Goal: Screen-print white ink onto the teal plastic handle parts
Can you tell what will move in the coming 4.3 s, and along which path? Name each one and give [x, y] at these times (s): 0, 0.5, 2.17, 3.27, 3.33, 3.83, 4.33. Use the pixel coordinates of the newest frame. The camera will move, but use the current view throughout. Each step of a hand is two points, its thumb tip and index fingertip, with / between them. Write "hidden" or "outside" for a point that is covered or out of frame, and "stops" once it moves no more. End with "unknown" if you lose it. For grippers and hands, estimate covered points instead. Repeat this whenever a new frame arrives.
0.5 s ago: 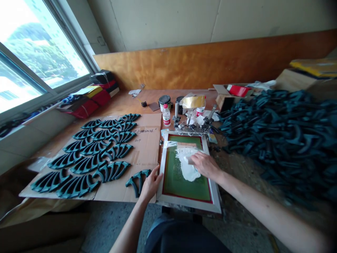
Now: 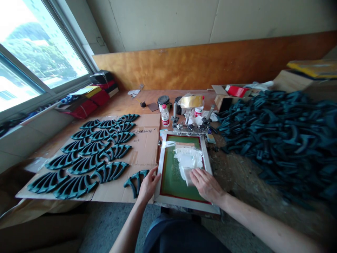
screen printing frame with green mesh and yellow edge: [185, 170] [187, 172] [203, 121] [186, 171] [186, 171] [185, 171] [193, 157]
small squeegee: [192, 176] [192, 143] hidden [189, 154] [189, 164] [195, 179] [196, 122]
left hand: [160, 174]/[158, 168] [157, 169]/[157, 164] [132, 180]/[131, 185] [160, 172]/[157, 165] [160, 172]/[158, 166] [160, 172]/[159, 167] [148, 145]/[156, 147]
right hand: [198, 177]/[190, 174] [196, 141]/[194, 128] [241, 150]/[239, 147] [193, 159]/[191, 160] [195, 166]/[191, 168] [200, 178]/[191, 176] [209, 135]/[210, 134]

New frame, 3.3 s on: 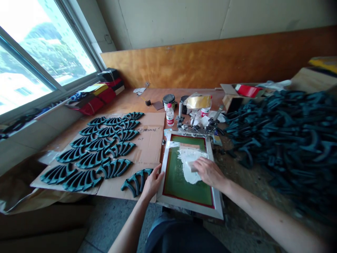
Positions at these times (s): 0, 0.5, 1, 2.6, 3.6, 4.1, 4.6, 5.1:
screen printing frame with green mesh and yellow edge: [190, 172] [189, 172] [197, 159] [198, 123] stops
small squeegee: [194, 166] [199, 183] [202, 123] stops
teal plastic handle: [150, 173] [150, 173] [150, 173] [150, 173] [141, 148] [157, 115] stops
teal plastic handle: [143, 178] [143, 178] [143, 178] [143, 178] [138, 151] [154, 115] stops
teal plastic handle: [136, 181] [136, 181] [136, 181] [136, 181] [132, 152] [150, 115] stops
teal plastic handle: [129, 186] [129, 186] [129, 186] [129, 186] [123, 153] [145, 115] [148, 117] [148, 117]
teal plastic handle: hidden hidden hidden [123, 188] [120, 160] [142, 117] stops
left hand: [163, 172]/[161, 166] [163, 172]/[162, 167] [152, 145]/[160, 147] [126, 182]/[125, 191] [144, 160]/[138, 156] [157, 119]/[154, 119] [161, 138]/[160, 136] [155, 126]/[157, 128]
right hand: [199, 168]/[196, 170] [205, 182]/[195, 179] [217, 137]/[217, 136] unknown

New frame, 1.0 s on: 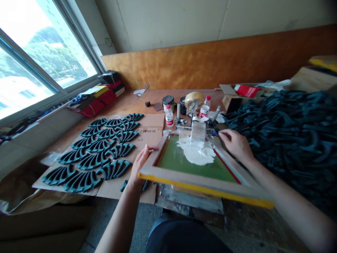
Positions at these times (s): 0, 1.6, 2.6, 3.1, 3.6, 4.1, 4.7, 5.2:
screen printing frame with green mesh and yellow edge: [196, 160] [197, 124] [197, 124] [197, 124] [197, 124] [197, 124] [194, 170] [191, 171]
small squeegee: [199, 132] [199, 132] [199, 132] [199, 132] [199, 132] [199, 132] [199, 132] [199, 154]
teal plastic handle: [146, 186] [146, 186] [140, 149] [156, 116] stops
teal plastic handle: [141, 180] [141, 180] [137, 152] [154, 117] stops
teal plastic handle: [134, 183] [134, 183] [131, 153] [150, 117] stops
teal plastic handle: [124, 186] [124, 186] [123, 155] [145, 117] [147, 119] stops
teal plastic handle: hidden [122, 189] [120, 161] [142, 119] stops
left hand: [150, 147]/[158, 149] [125, 183]/[125, 192] [143, 161]/[137, 157] [156, 120]/[154, 120] [160, 139]/[160, 137] [153, 128]/[155, 130] [156, 155]/[162, 156] unknown

